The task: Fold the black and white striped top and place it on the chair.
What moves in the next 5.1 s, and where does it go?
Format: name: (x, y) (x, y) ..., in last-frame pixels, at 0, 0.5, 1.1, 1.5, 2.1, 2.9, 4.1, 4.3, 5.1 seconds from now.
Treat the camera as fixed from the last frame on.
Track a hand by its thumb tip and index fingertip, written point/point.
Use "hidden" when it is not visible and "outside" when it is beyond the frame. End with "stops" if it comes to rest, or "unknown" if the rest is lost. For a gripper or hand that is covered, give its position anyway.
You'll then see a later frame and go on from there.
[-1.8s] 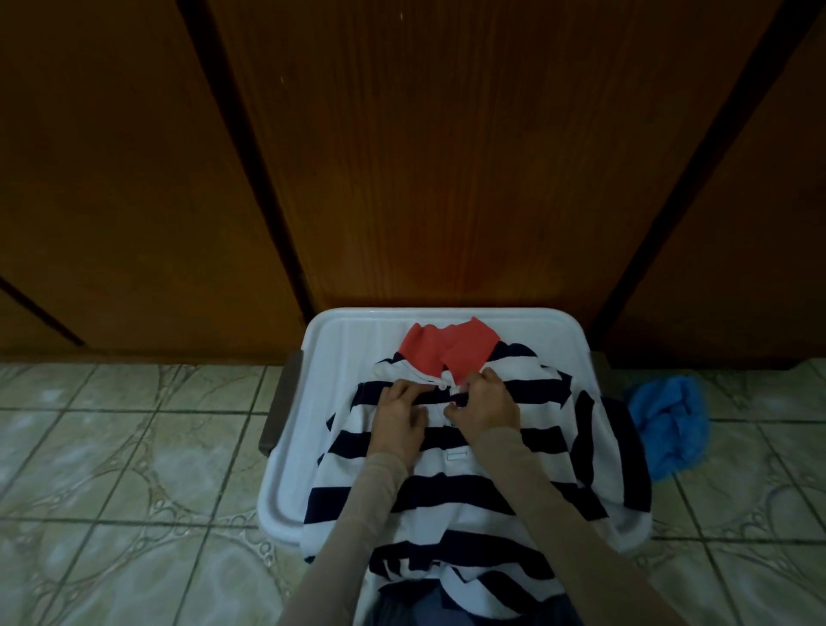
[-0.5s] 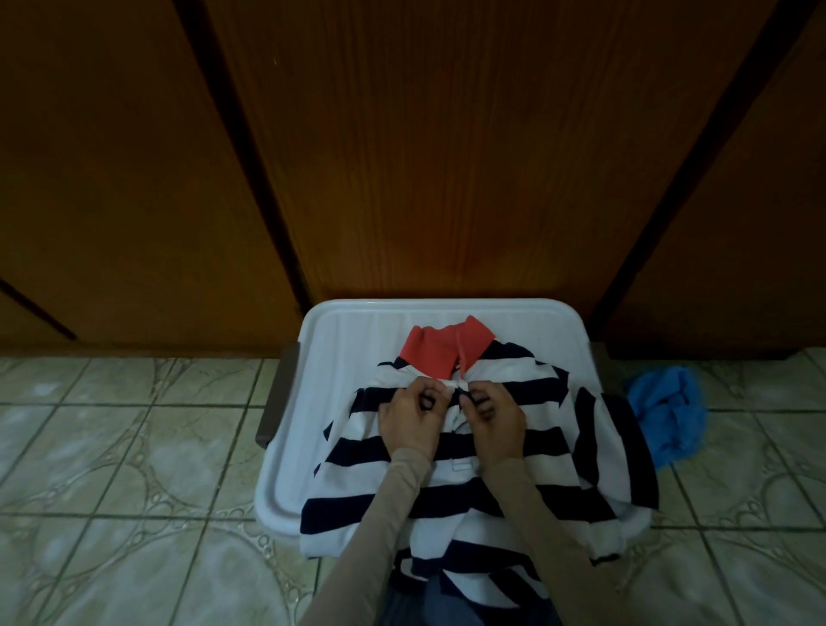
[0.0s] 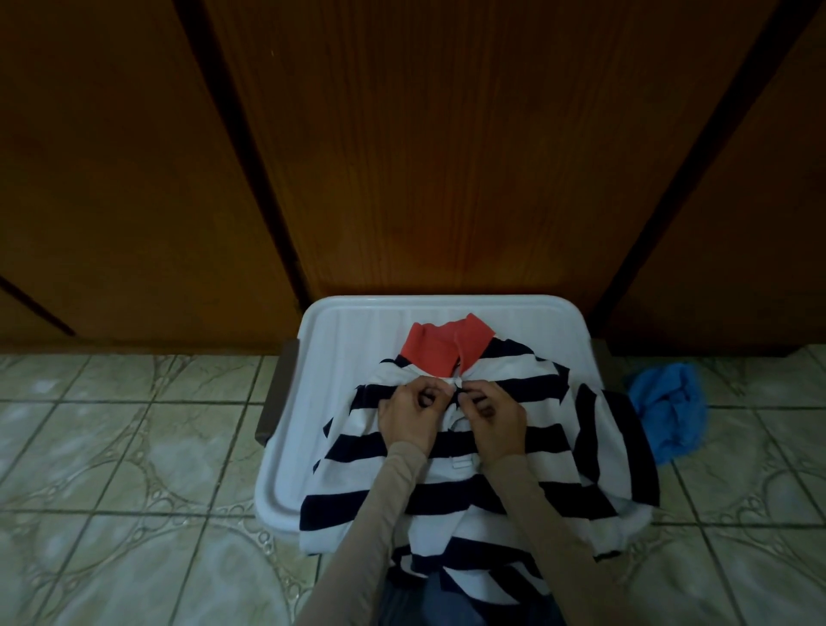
left hand: (451, 387)/(451, 397) (451, 385)/(450, 392) (445, 391)/(446, 394) (443, 392)/(442, 396) (442, 399)/(435, 385) (441, 404)/(444, 363) (420, 391)/(425, 346) (414, 388)/(412, 350) (427, 379)/(397, 347)
right hand: (464, 395)/(460, 391) (457, 397)/(458, 396) (452, 397)/(455, 401) (449, 398)/(453, 399) (455, 394)/(456, 398) (451, 410)/(451, 376) (466, 386)/(466, 351) (437, 374)/(462, 356) (500, 374)/(513, 368)

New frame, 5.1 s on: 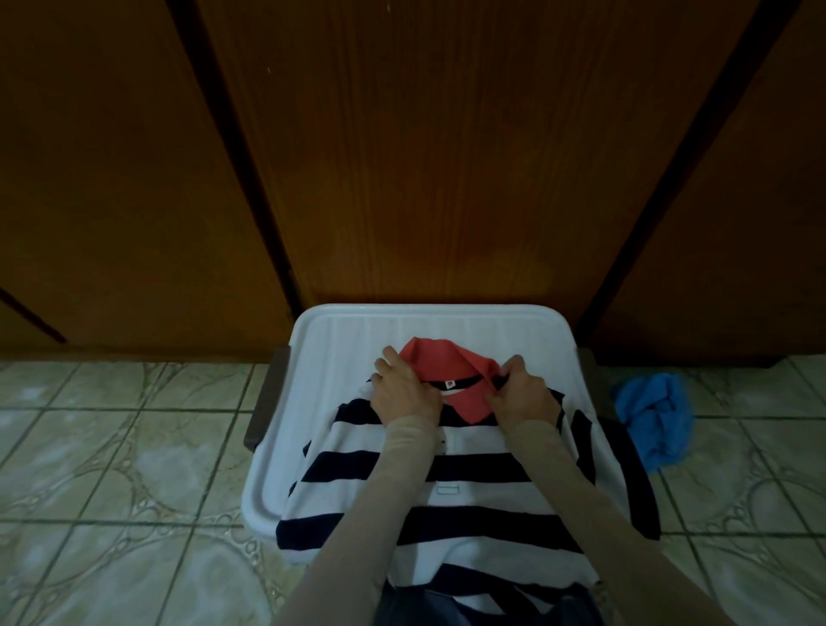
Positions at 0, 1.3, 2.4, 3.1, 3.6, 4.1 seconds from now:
left hand: (417, 386)/(387, 354) (381, 393)/(392, 389) (390, 363)/(397, 381) (378, 376)/(393, 377) (397, 388)/(400, 388) (393, 386)/(398, 379)
right hand: (488, 382)/(501, 376) (499, 386)/(491, 387) (512, 378)/(506, 375) (506, 374)/(497, 374) (497, 374)/(496, 372) (500, 393)/(494, 386)

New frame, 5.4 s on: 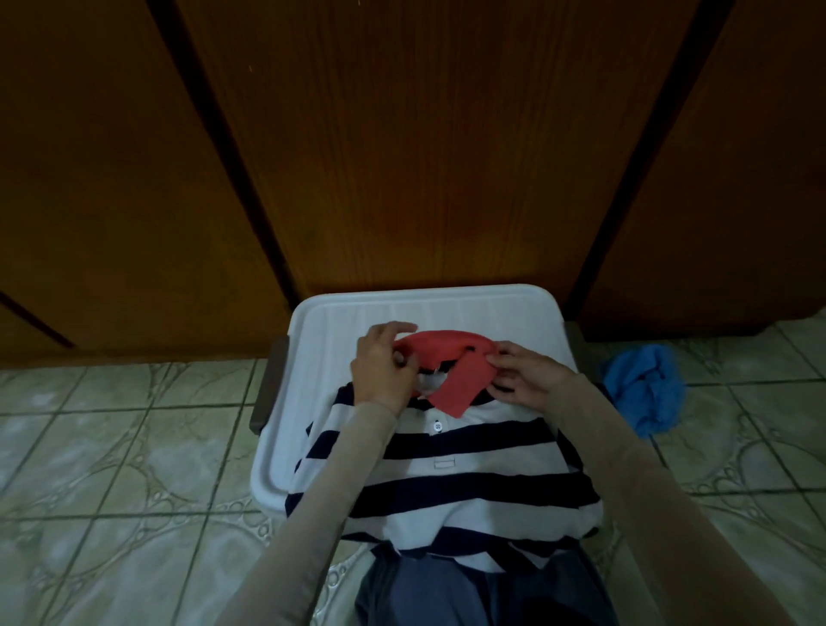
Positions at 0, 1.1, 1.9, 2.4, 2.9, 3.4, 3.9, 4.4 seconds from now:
black and white striped polo shirt with red collar: (453, 462) (453, 460) (451, 459) (451, 457) (452, 454) (450, 451) (448, 455) (442, 440)
left hand: (411, 350)/(414, 324) (407, 339)/(419, 333) (409, 363)/(403, 335) (395, 335)/(390, 339) (369, 329)/(377, 326) (376, 327)/(365, 328) (414, 370)/(394, 334) (408, 363)/(366, 335)
right hand: (480, 361)/(482, 350) (474, 346)/(463, 341) (469, 342)/(477, 341) (482, 336)/(484, 336) (477, 347)/(478, 342) (481, 330)/(489, 328) (447, 362)/(469, 326) (448, 358)/(469, 316)

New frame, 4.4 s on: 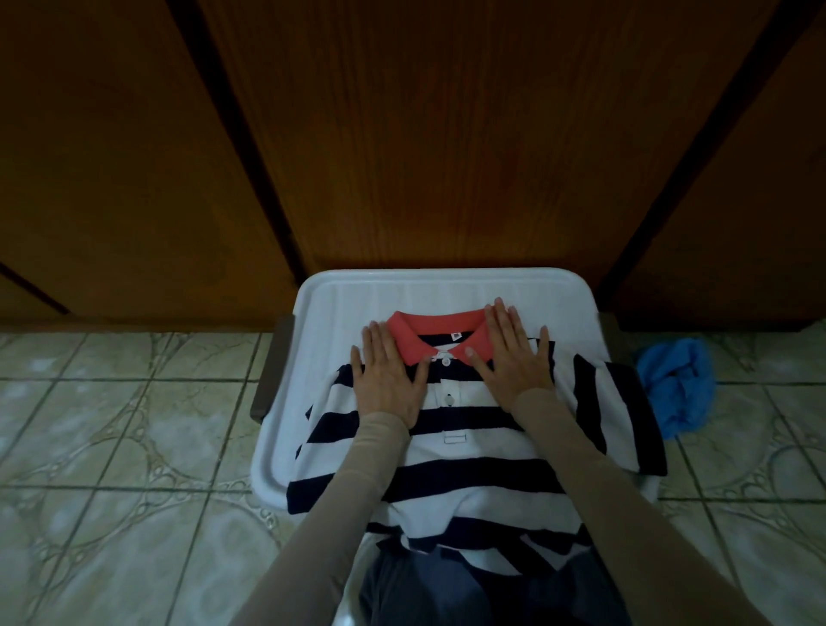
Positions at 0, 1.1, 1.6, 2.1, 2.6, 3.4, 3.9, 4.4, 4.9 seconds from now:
black and white striped polo shirt with red collar: (461, 445) (461, 445) (461, 445) (462, 440) (462, 457) (466, 477) (505, 461) (534, 389) (517, 330)
left hand: (424, 352)/(378, 318) (425, 338)/(402, 313) (410, 337)/(407, 300) (347, 386)/(325, 405) (333, 321)/(313, 348) (417, 327)/(411, 297) (465, 194)/(455, 188) outside outside
right hand: (468, 347)/(492, 302) (468, 331)/(489, 301) (460, 329)/(478, 295) (346, 419)/(359, 417) (336, 393)/(347, 397) (422, 288)/(427, 286) (470, 239)/(501, 195) outside (568, 85)/(600, 24)

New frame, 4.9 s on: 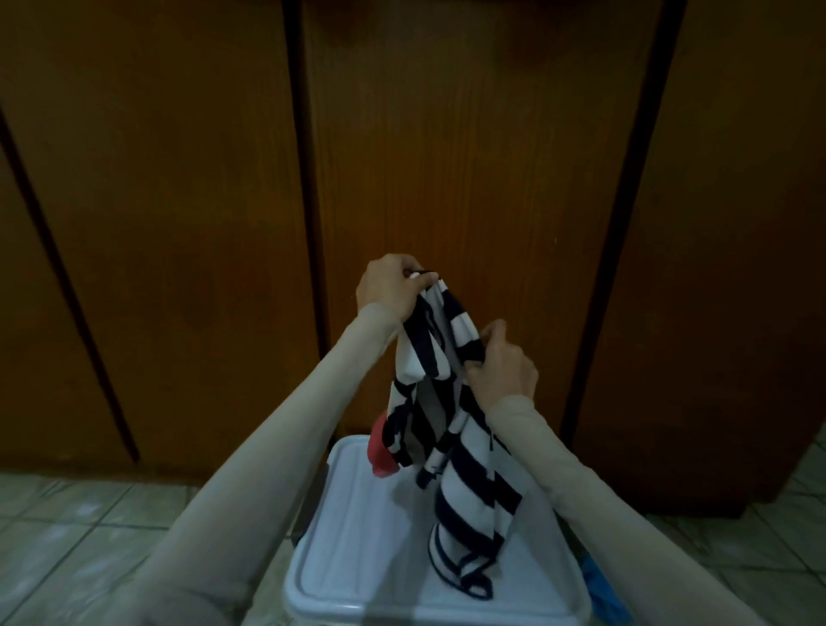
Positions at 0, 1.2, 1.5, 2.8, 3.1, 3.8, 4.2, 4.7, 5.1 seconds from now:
black and white striped polo shirt with red collar: (452, 432) (452, 437) (470, 400) (461, 533) (456, 561) (449, 542) (449, 542) (444, 535) (441, 550)
left hand: (437, 268)/(424, 281) (390, 303)/(381, 308) (369, 281)/(364, 287) (388, 408)/(391, 399) (426, 486)/(418, 473) (402, 500)/(381, 480) (391, 491)/(381, 465) (388, 494)/(382, 469) (392, 500)/(401, 472)
right hand: (475, 354)/(483, 338) (559, 370)/(559, 368) (606, 291)/(613, 293) (567, 433)/(569, 444) (557, 448)/(561, 450) (476, 481)/(490, 460) (466, 482)/(472, 460) (388, 448)/(381, 415) (487, 465)/(481, 443)

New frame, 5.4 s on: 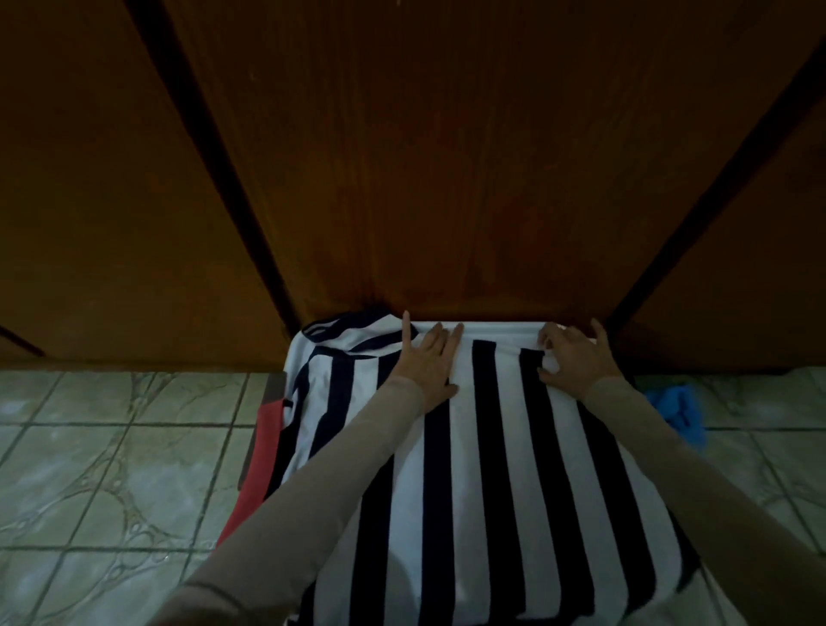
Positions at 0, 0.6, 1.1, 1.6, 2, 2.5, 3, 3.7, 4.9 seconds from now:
black and white striped polo shirt with red collar: (465, 478) (461, 505) (453, 502) (443, 498) (442, 497) (458, 501) (467, 499) stops
left hand: (458, 381)/(460, 320) (404, 422)/(431, 394) (396, 497)/(432, 465) (510, 427)/(522, 404) (496, 421)/(497, 378) (350, 403)/(370, 398) (282, 418)/(302, 413) (315, 406)/(300, 406) (430, 470)/(423, 405)
right hand: (537, 365)/(541, 344) (635, 457)/(607, 423) (635, 442)/(607, 417) (586, 457)/(566, 402) (581, 430)/(600, 386) (467, 439)/(470, 390) (399, 369)/(426, 364) (396, 494)/(377, 476) (540, 445)/(511, 444)

